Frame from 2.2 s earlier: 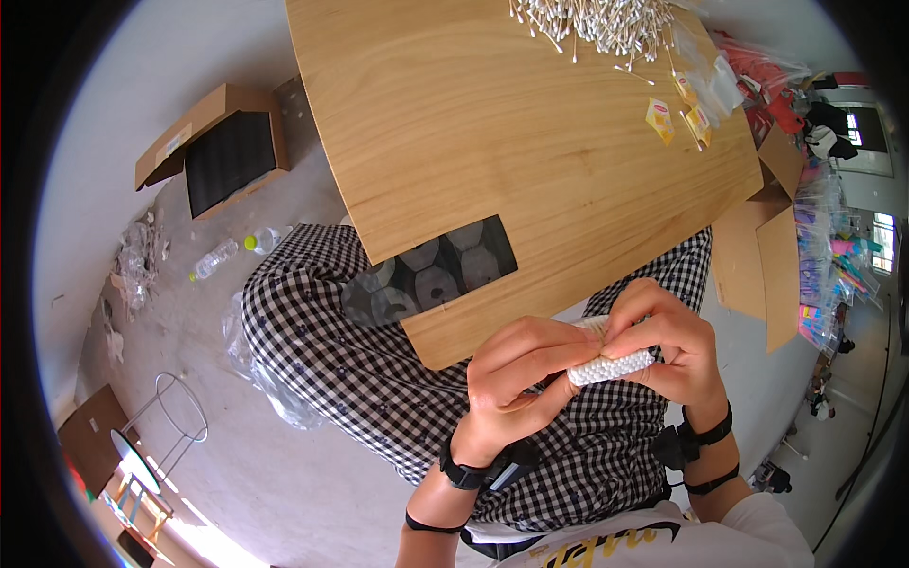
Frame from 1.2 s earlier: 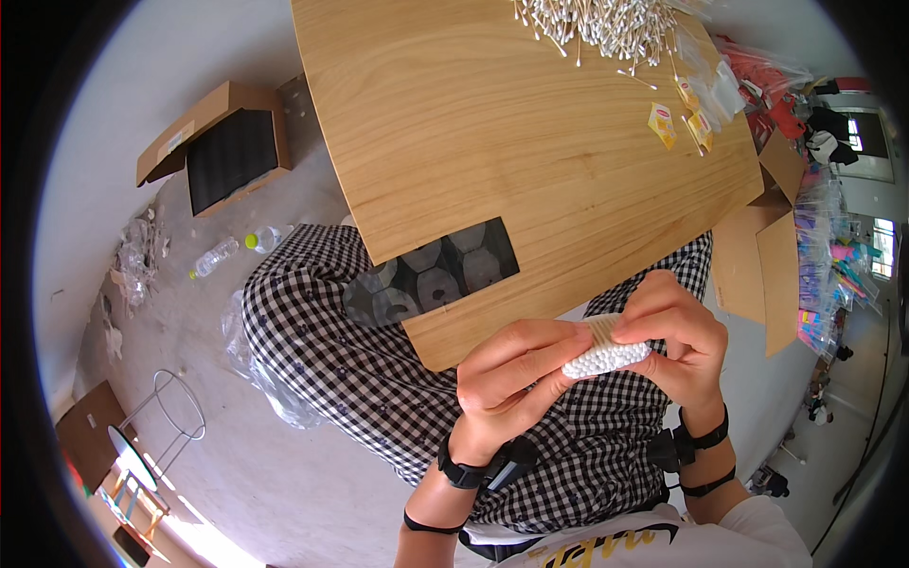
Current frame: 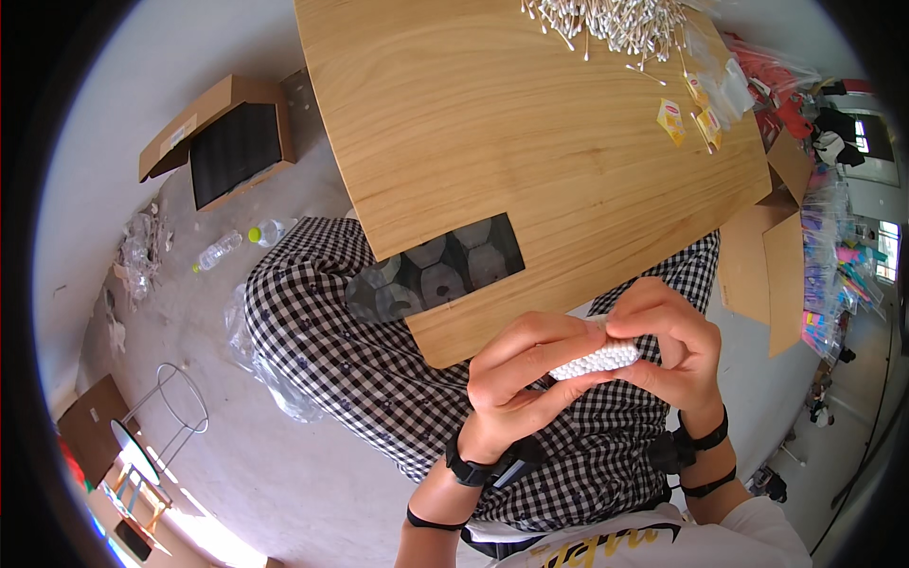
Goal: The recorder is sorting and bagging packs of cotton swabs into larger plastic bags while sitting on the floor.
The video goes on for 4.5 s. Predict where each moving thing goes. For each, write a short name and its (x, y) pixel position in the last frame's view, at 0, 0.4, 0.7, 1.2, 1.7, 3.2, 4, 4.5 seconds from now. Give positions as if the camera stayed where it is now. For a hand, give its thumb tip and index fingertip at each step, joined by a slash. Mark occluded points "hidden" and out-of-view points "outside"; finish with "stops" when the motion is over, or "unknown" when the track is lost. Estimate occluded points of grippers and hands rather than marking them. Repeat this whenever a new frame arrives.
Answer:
bunch of cotton swabs with yellow label: (595, 358) (597, 364) (596, 357) (587, 226) (587, 226) (587, 226) hidden hidden
small clear zip bag: (595, 356) (597, 362) (596, 356) (591, 226) (591, 226) (591, 226) (572, 261) (577, 260)
left hand: (601, 379)/(599, 340) (606, 383)/(601, 338) (602, 377)/(596, 335) (559, 305)/(538, 305) (609, 331)/(595, 328) (533, 299)/(524, 270) (575, 275)/(584, 247) (565, 267)/(573, 257)
right hand: (608, 371)/(613, 339) (618, 360)/(618, 338) (609, 356)/(612, 312) (640, 220)/(647, 188) (592, 171)/(598, 128) (650, 174)/(659, 147) (596, 264)/(604, 260) (585, 260)/(597, 260)

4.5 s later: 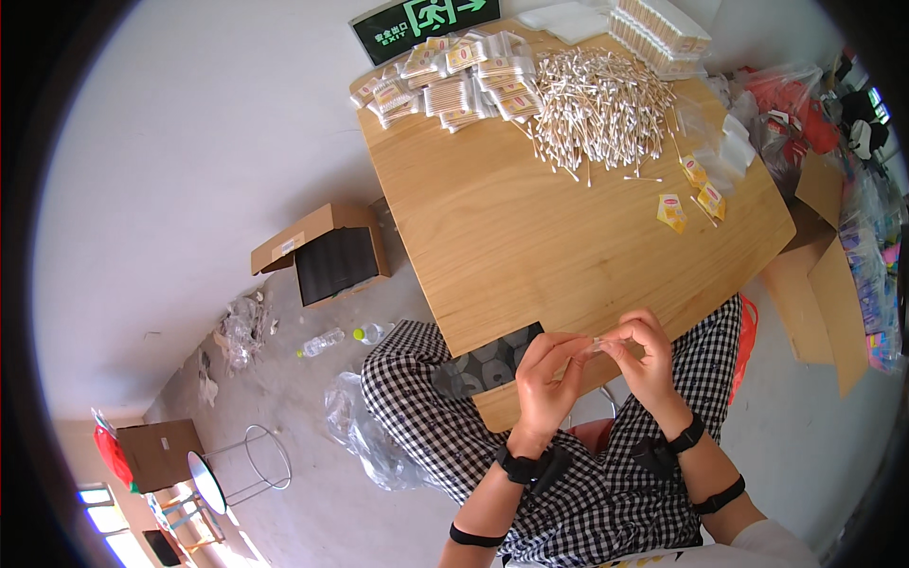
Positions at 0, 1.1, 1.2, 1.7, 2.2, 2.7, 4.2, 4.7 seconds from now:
bunch of cotton swabs with yellow label: hidden hidden hidden (599, 363) (625, 389) (616, 422) (611, 380) (605, 377)
small clear zip bag: (596, 346) (599, 362) (595, 362) (605, 361) (628, 389) (619, 423) (613, 383) (608, 381)
left hand: (585, 352)/(587, 345) (588, 376)/(590, 366) (585, 369)/(585, 361) (604, 387)/(596, 367) (626, 433)/(603, 349) (608, 438)/(600, 402) (613, 404)/(602, 373) (594, 389)/(595, 368)
right hand: (601, 346)/(609, 344) (608, 360)/(615, 357) (605, 358)/(610, 355) (627, 348)/(635, 347) (624, 345)/(613, 358) (603, 383)/(595, 398) (615, 386)/(589, 409) (610, 389)/(612, 363)

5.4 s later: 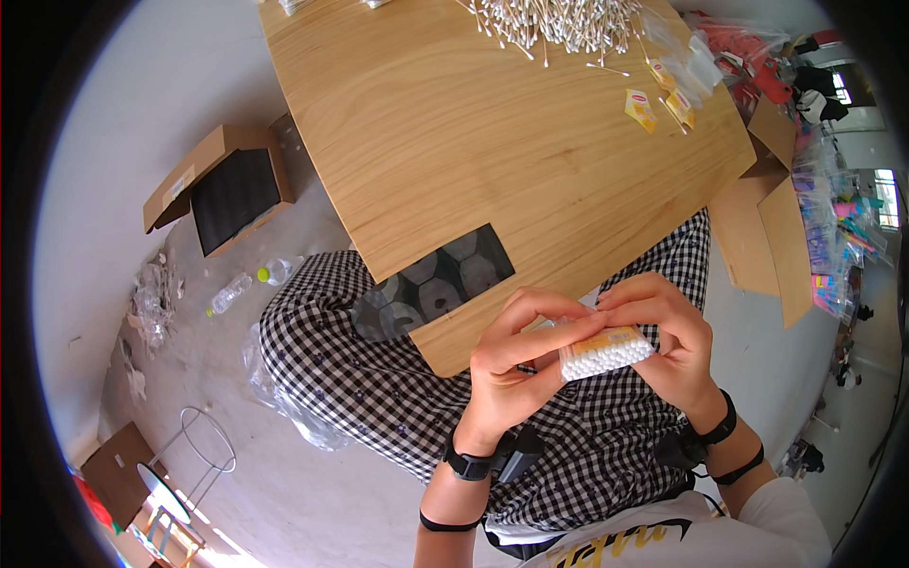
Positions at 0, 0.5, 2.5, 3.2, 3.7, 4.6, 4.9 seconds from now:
bunch of cotton swabs with yellow label: (605, 352) (598, 342) (590, 368) (593, 364) (589, 361) (597, 372) (597, 373)
small clear zip bag: (605, 351) (598, 342) (590, 367) (593, 362) (589, 360) (596, 369) (597, 370)
left hand: (588, 359)/(601, 319) (586, 358)/(590, 319) (601, 378)/(601, 340) (598, 374)/(601, 335) (601, 373)/(597, 336) (603, 381)/(605, 344) (604, 385)/(603, 348)
right hand: (613, 338)/(608, 322) (605, 353)/(609, 323) (613, 369)/(614, 347) (612, 368)/(611, 337) (618, 361)/(624, 343) (626, 357)/(634, 352) (628, 357)/(636, 353)

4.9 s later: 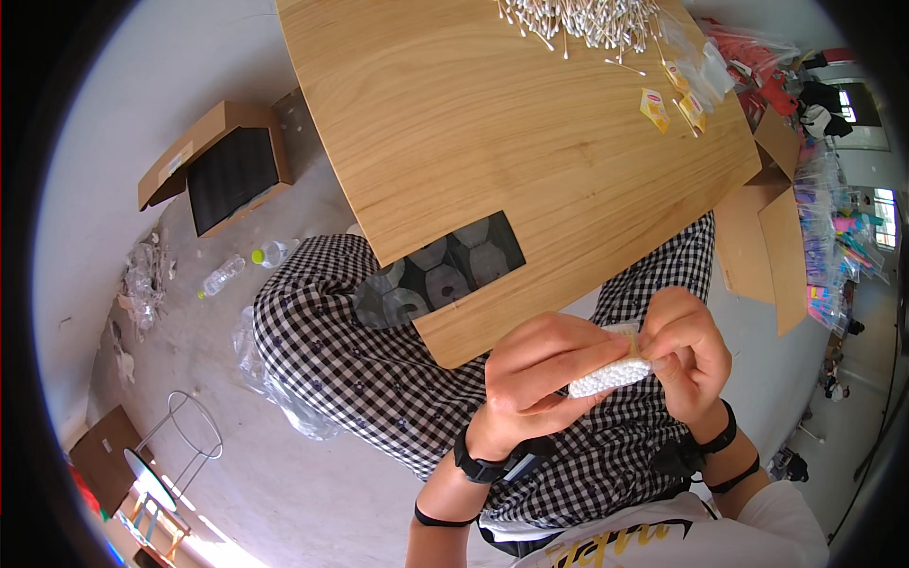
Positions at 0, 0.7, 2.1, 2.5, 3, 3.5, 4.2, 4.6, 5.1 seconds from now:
bunch of cotton swabs with yellow label: (611, 371) (630, 354) (640, 308) (636, 280) (582, 266) (575, 261) (568, 269) (588, 275) (573, 283)
small clear zip bag: (611, 368) (631, 351) (635, 308) (630, 283) (581, 270) (577, 266) (573, 270) (593, 275) (570, 283)
left hand: (616, 384)/(619, 345) (613, 377)/(618, 334) (597, 336)/(592, 303) (582, 323)/(584, 306) (570, 305)/(567, 296) (579, 302)/(577, 296) (598, 312)/(591, 305) (540, 280)/(544, 256) (521, 272)/(522, 268)
right hand: (643, 356)/(651, 352) (663, 342)/(671, 340) (640, 325)/(652, 286) (663, 273)/(663, 245) (631, 287)/(643, 253) (593, 312)/(599, 288) (607, 280)/(601, 259) (643, 256)/(615, 240) (652, 248)/(604, 228)

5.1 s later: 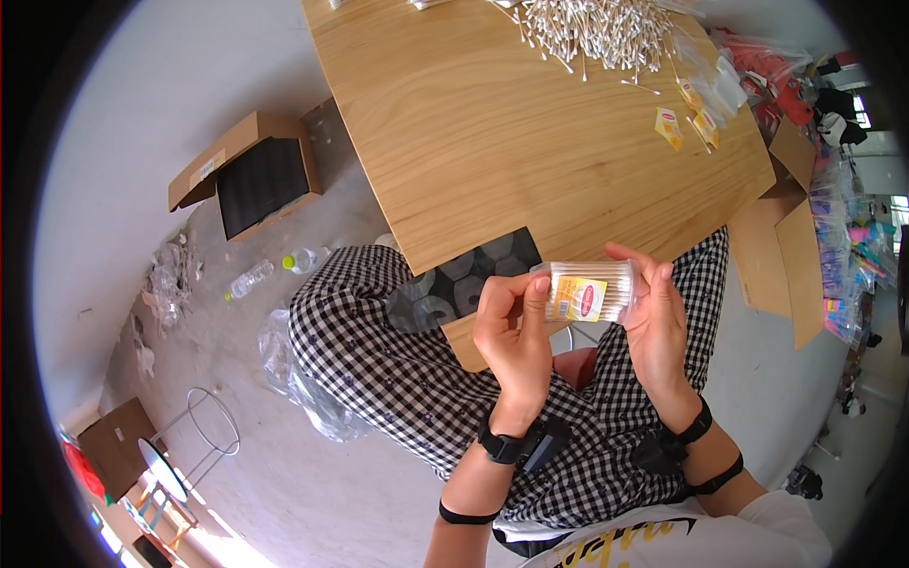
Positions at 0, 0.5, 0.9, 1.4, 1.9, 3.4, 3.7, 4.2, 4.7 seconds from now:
bunch of cotton swabs with yellow label: (588, 293) (611, 282) (596, 294) (609, 281) (633, 211) (651, 129) stops
small clear zip bag: (585, 293) (601, 282) (588, 295) (614, 282) (637, 207) (579, 114) stops
left hand: (542, 282)/(542, 279) (581, 302)/(572, 283) (558, 284)/(560, 283) (566, 267)/(566, 281) (590, 187)/(586, 184) (506, 164)/(482, 129) (509, 174)/(487, 144) (515, 177)/(497, 145) (517, 179)/(498, 146)
right hand: (661, 260)/(618, 242) (654, 249)/(624, 267) (634, 255)/(608, 275) (634, 237)/(612, 256) (647, 180)/(633, 202) outside outside outside outside

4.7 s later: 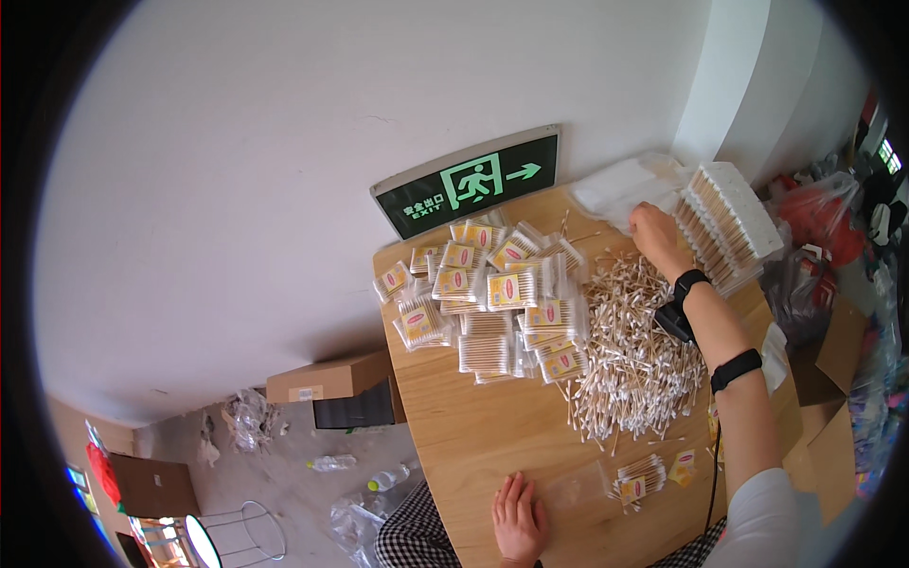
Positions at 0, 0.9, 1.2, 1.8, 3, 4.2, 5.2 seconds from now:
large clear plastic bag: (625, 192) (686, 494) outside outside outside outside (515, 543)
left hand: (541, 502)/(531, 483) (528, 517)/(538, 501) outside outside outside outside (561, 549)/(546, 546)
right hand: (638, 225)/(637, 227) (783, 441)/(780, 435) outside/(694, 562) outside outside outside (523, 516)/(519, 488)

